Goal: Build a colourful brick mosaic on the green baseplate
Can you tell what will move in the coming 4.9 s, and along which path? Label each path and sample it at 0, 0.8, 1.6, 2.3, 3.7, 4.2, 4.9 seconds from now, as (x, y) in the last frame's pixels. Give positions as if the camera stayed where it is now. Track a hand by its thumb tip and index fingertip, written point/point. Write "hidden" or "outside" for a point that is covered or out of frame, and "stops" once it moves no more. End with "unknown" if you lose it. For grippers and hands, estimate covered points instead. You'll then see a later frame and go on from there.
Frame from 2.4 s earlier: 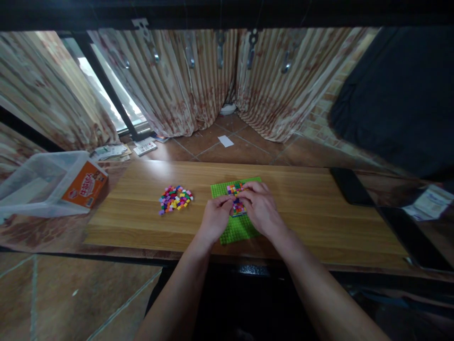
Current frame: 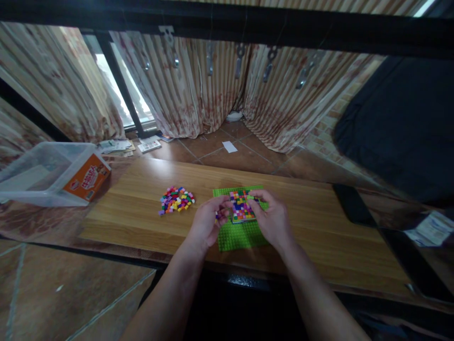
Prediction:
small purple brick: (218, 215) hidden hidden hidden (234, 206) (237, 206) hidden
left hand: (227, 198)/(230, 199) (238, 206)/(241, 212) (234, 206)/(239, 209) (225, 196)/(228, 198) (232, 203)/(237, 206) (236, 206)/(245, 210) (237, 209)/(246, 214)
right hand: (250, 200)/(246, 198) (243, 208)/(239, 212) (253, 198)/(250, 197) (241, 201)/(249, 189) (241, 202)/(237, 205) stops

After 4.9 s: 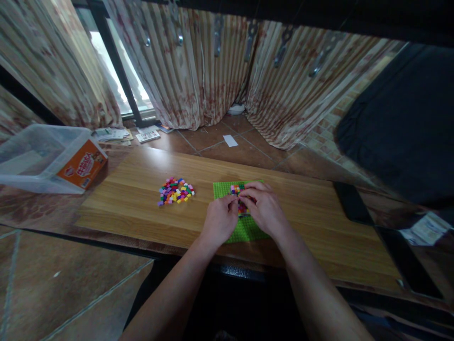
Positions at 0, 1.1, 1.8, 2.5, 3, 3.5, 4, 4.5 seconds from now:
small purple brick: hidden (220, 205) (225, 201) (230, 196) (233, 193) stops
left hand: (237, 202)/(246, 208) (212, 182)/(227, 187) (201, 175)/(228, 176) (228, 190)/(227, 193) (234, 193)/(235, 199) (233, 198)/(239, 200) stops
right hand: (241, 196)/(236, 200) (242, 194)/(241, 185) (228, 201)/(224, 199) (248, 188)/(244, 188) (239, 193)/(234, 193) (240, 192)/(236, 189) (240, 189)/(242, 182) (239, 189)/(241, 181)

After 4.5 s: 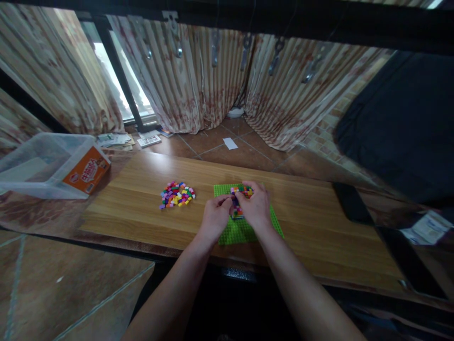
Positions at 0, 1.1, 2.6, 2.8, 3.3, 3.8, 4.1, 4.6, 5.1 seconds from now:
small yellow brick: hidden (218, 212) hidden hidden hidden hidden (214, 209) (222, 204) (245, 189)
left hand: (232, 199)/(238, 203) (204, 181)/(226, 186) (233, 202)/(244, 205) (235, 204)/(244, 204) (237, 206)/(244, 204) (231, 200)/(236, 201) (204, 182)/(220, 184) (205, 179)/(225, 181) (228, 196)/(228, 197)
right hand: (239, 192)/(241, 184) (221, 202)/(216, 202) (238, 192)/(233, 190) (238, 190)/(236, 186) (238, 190)/(235, 191) (243, 188)/(239, 186) (241, 189)/(234, 188) (222, 206)/(216, 207) (247, 191)/(242, 190)

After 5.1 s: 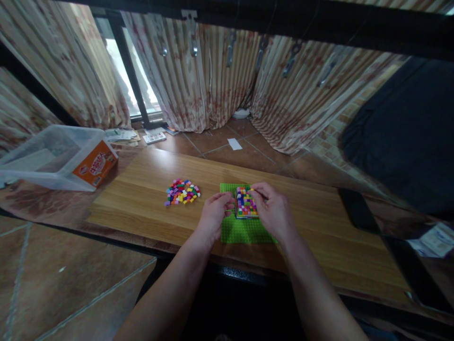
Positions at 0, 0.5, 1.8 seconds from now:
small yellow brick: (251, 189) (241, 199) hidden
left hand: (234, 196)/(234, 197) (237, 204)/(245, 201) unknown
right hand: (253, 192)/(248, 190) (244, 198)/(240, 196) (245, 194)/(247, 186)

